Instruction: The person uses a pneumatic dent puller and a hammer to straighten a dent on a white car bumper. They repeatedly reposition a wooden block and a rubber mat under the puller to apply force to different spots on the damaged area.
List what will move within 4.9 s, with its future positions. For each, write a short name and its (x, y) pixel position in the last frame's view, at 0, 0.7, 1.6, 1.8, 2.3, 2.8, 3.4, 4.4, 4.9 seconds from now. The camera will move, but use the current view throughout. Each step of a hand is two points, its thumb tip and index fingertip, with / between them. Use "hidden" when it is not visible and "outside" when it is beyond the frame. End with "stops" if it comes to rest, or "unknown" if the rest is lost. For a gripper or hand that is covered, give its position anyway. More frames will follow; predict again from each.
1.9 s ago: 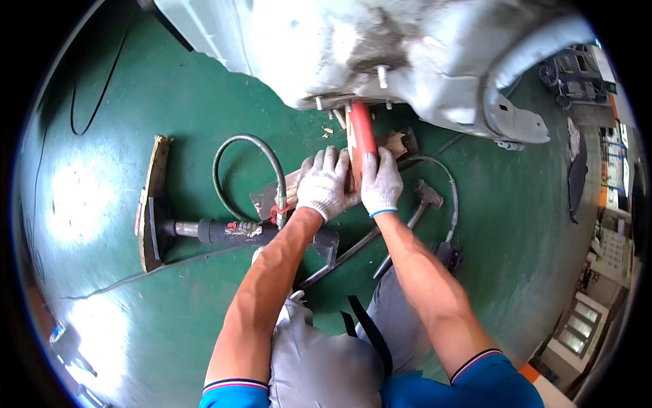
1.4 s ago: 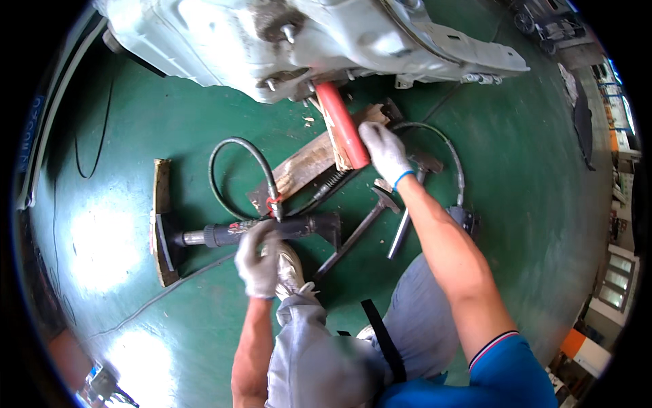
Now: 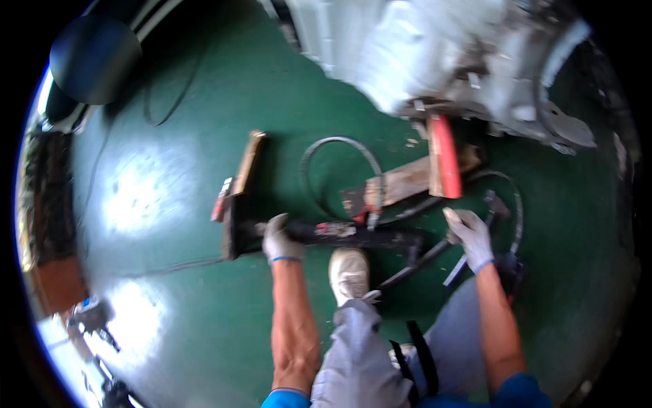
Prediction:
black hydraulic ram with rubber pad: (324, 234) (339, 240) (328, 246) (328, 247) (332, 249) (332, 249) (332, 249) (333, 248) (337, 248)
small wood chip: (451, 215) (475, 228) (471, 215) stops
left hand: (283, 214)/(283, 216) (272, 225)/(276, 230) (267, 237)/(272, 239) (267, 238)/(272, 238) (277, 242)/(279, 239) (275, 237)/(281, 238) (275, 235)/(283, 237) (268, 239)/(281, 239) (270, 240)/(283, 239)
right hand: (451, 217)/(451, 217) (480, 236)/(484, 222) (512, 261)/(512, 255) (517, 259)/(514, 257) (522, 255)/(520, 251) (519, 265)/(521, 260) (517, 269)/(520, 259) (522, 258)/(518, 261) (523, 256)/(519, 257)

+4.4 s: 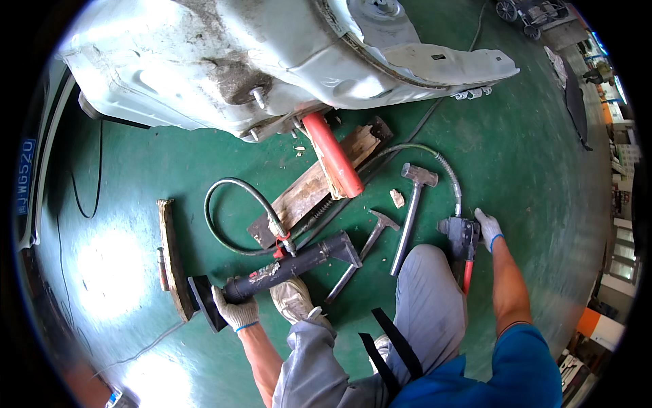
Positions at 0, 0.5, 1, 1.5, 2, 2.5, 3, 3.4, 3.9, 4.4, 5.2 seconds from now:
black hydraulic ram with rubber pad: (273, 274) (276, 273) (276, 275) (276, 277) (279, 279) (312, 268) (317, 277) (293, 196) (329, 189) (257, 153) (273, 134)
small wood chip: (397, 198) (397, 198) (397, 198) (397, 198) (397, 198) (397, 198) (397, 198) (397, 198) (388, 189) (339, 181) (343, 170)
left hand: (213, 288)/(224, 283) (214, 288)/(225, 283) (215, 288)/(225, 284) (221, 295)/(225, 291) (222, 310)/(218, 295) (350, 319)/(286, 252) (342, 321)/(294, 252) (219, 212)/(174, 168) (279, 201)/(298, 153) (216, 140)/(193, 82) (210, 135)/(235, 69)
right hand: (476, 213)/(474, 216) (476, 213)/(473, 214) (477, 211)/(477, 216) (441, 202)/(447, 186) (342, 265)/(344, 228) (321, 252)/(323, 232) (318, 265)/(319, 246) (371, 186)/(365, 164) (387, 196)/(388, 193) (350, 176)/(352, 168) (338, 163)/(347, 156)

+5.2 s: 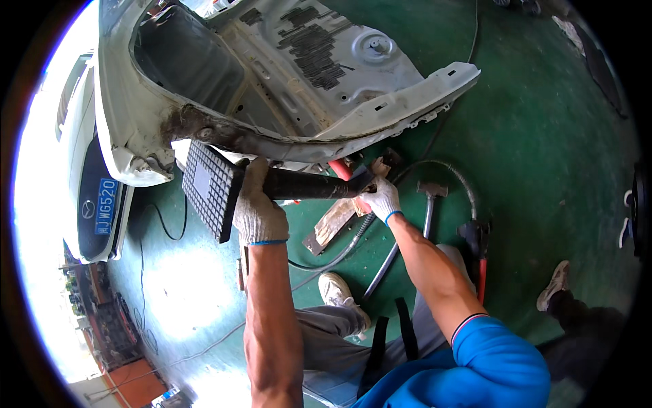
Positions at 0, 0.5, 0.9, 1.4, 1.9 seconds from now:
left hand: (260, 188)/(263, 160) (264, 192)/(264, 164) (263, 193)/(267, 163) (276, 165)/(280, 147) (290, 173)/(286, 153)
right hand: (361, 189)/(369, 183) (360, 190)/(370, 174) (382, 190)/(384, 178) (263, 228)/(247, 148) (295, 200)/(294, 126)

